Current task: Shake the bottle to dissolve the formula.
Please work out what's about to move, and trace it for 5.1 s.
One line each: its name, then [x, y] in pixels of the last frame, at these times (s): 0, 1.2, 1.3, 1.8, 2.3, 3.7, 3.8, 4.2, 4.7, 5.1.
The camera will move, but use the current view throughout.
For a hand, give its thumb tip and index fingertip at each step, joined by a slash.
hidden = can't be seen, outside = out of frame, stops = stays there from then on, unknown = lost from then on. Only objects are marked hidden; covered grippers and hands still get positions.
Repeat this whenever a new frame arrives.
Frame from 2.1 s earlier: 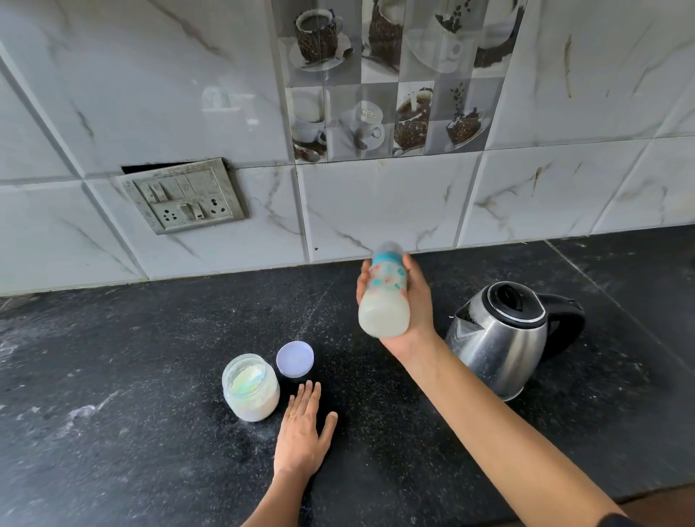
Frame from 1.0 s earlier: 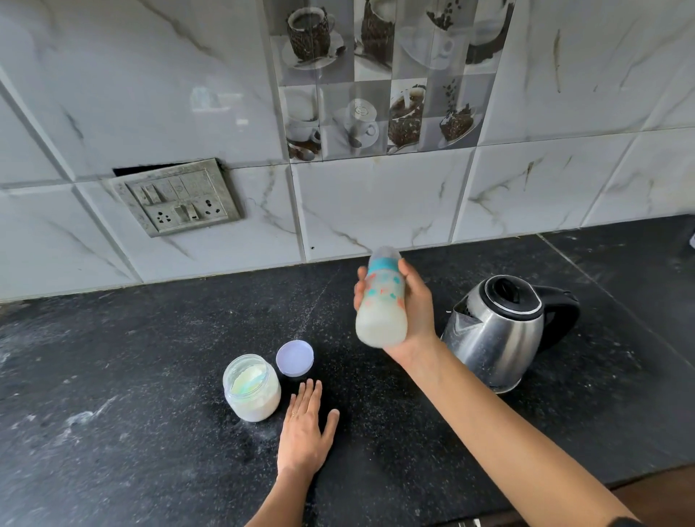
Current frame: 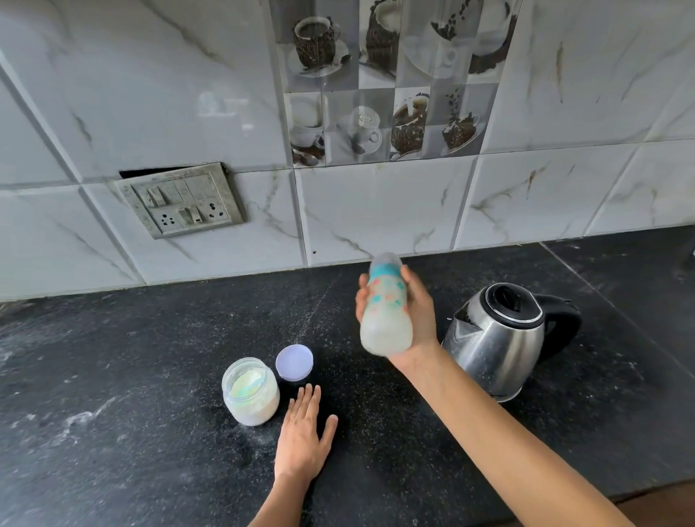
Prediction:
baby bottle with teal collar: [387, 308] [383, 311] [377, 326] [385, 302] [382, 306] [386, 311] [382, 319] [391, 294] [388, 310] [387, 306]
right hand: [394, 264]/[364, 274] [393, 271]/[366, 276] [380, 280]/[351, 287] [393, 260]/[366, 266] [389, 265]/[367, 278] [394, 268]/[366, 275] [385, 272]/[354, 281] [401, 254]/[372, 262] [391, 264]/[362, 277] [395, 266]/[369, 275]

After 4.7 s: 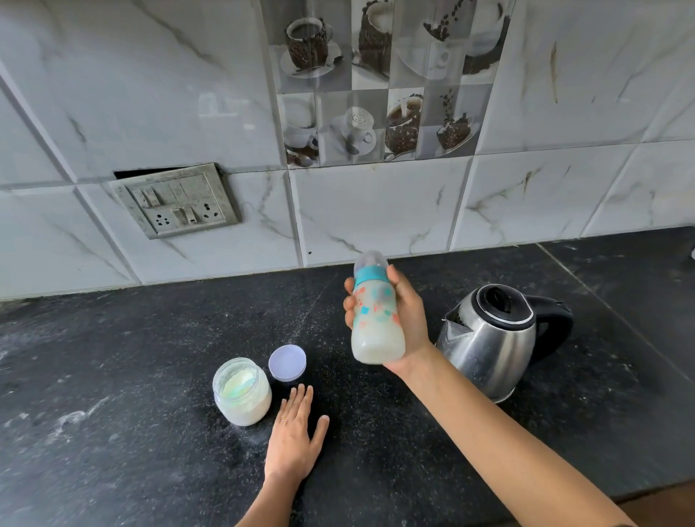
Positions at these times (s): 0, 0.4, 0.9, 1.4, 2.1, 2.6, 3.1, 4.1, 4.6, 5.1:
baby bottle with teal collar: [376, 311] [376, 307] [376, 307] [364, 329] [369, 323] [366, 327] [360, 345] [361, 329] [360, 341] [353, 340]
right hand: [378, 266]/[350, 278] [384, 267]/[357, 276] [381, 270]/[357, 279] [360, 282]/[334, 297] [378, 286]/[355, 298] [371, 288]/[348, 302] [358, 301]/[335, 316] [367, 290]/[348, 306] [359, 299]/[338, 315] [351, 296]/[331, 312]

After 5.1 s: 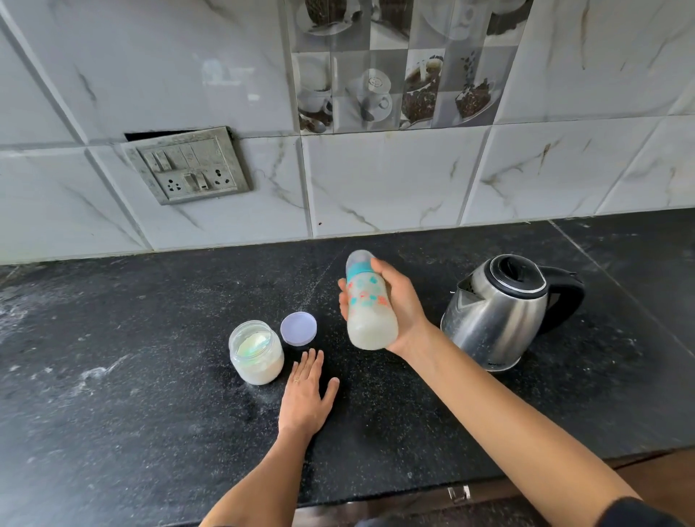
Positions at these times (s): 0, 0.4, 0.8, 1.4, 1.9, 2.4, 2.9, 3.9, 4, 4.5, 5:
baby bottle with teal collar: [368, 302] [377, 295] [367, 299] [383, 282] [373, 283] [383, 270] [382, 276] [370, 296] [372, 295] [384, 289] [388, 281]
right hand: [368, 259]/[347, 275] [380, 258]/[358, 271] [369, 256]/[343, 271] [379, 240]/[353, 226] [364, 244]/[352, 234] [387, 228]/[362, 238] [388, 235]/[364, 244] [370, 254]/[346, 261] [371, 253]/[347, 259] [389, 246]/[365, 254] [397, 242]/[375, 250]

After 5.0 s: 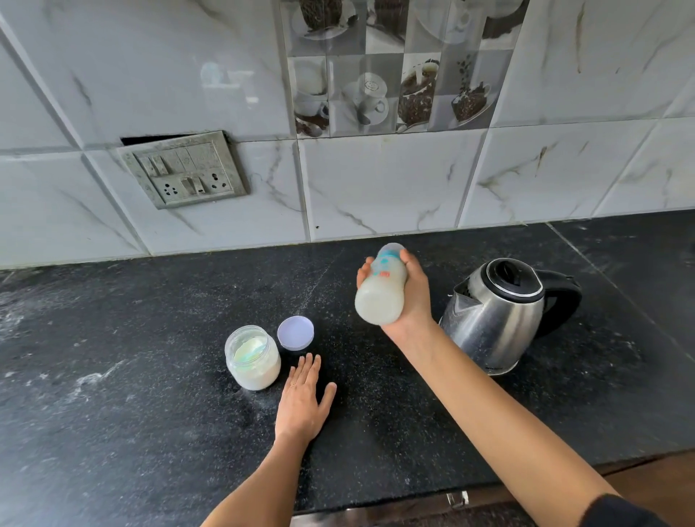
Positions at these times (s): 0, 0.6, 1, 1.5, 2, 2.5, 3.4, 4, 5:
baby bottle with teal collar: [383, 286] [385, 283] [375, 295] [380, 282] [378, 273] [376, 268] [384, 277] [382, 282] [381, 263]
right hand: [392, 247]/[370, 256] [390, 243]/[367, 251] [378, 250]/[353, 257] [384, 243]/[355, 247] [380, 236]/[351, 241] [381, 231]/[350, 239] [383, 237]/[354, 245] [375, 236]/[347, 230] [384, 226]/[352, 232]

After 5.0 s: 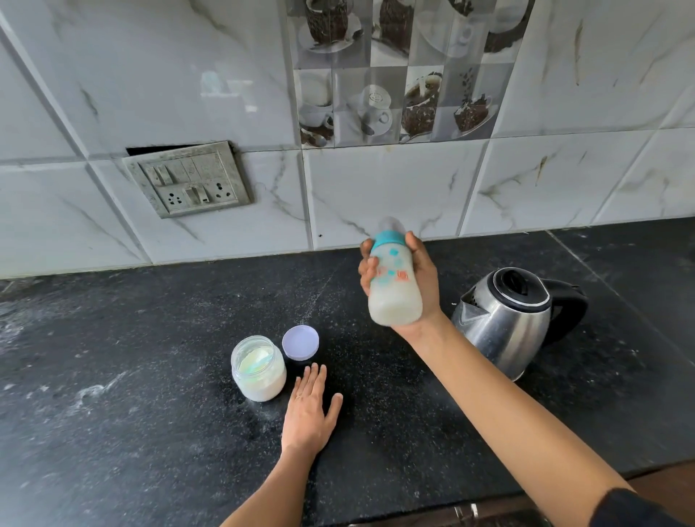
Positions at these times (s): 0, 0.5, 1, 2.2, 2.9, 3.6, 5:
baby bottle with teal collar: [393, 275] [386, 286] [382, 298] [384, 294] [394, 275] [386, 295] [387, 325]
right hand: [397, 238]/[363, 243] [387, 247]/[358, 249] [379, 254]/[346, 250] [383, 250]/[352, 247] [398, 237]/[365, 242] [381, 249]/[350, 245] [383, 321]/[370, 287]

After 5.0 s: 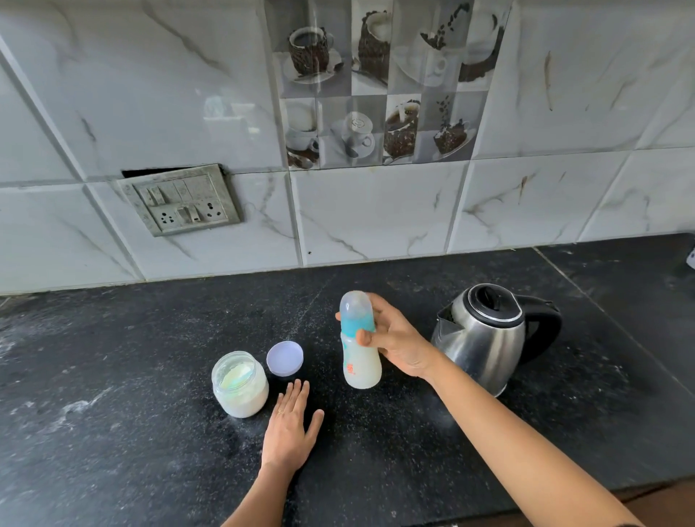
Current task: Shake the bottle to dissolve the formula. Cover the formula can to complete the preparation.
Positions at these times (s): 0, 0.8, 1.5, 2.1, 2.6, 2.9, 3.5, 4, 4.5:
baby bottle with teal collar: [359, 340] [353, 373] stops
round lavender lid: [285, 358] [285, 358] [285, 358] [282, 357] [284, 359] [261, 353] [234, 371] [233, 371] [238, 366]
left hand: [320, 410]/[303, 379] [321, 408]/[303, 379] [309, 436]/[301, 396] [236, 423]/[205, 398] [241, 398]/[222, 357] [243, 402]/[226, 358] [240, 407]/[223, 364] stops
right hand: [352, 335]/[345, 303] [366, 372]/[336, 348] [348, 376]/[366, 337] [274, 379]/[293, 334] [274, 382]/[286, 335] [261, 375]/[232, 318] [221, 399]/[224, 357] [230, 394]/[215, 348] [230, 393]/[253, 353]

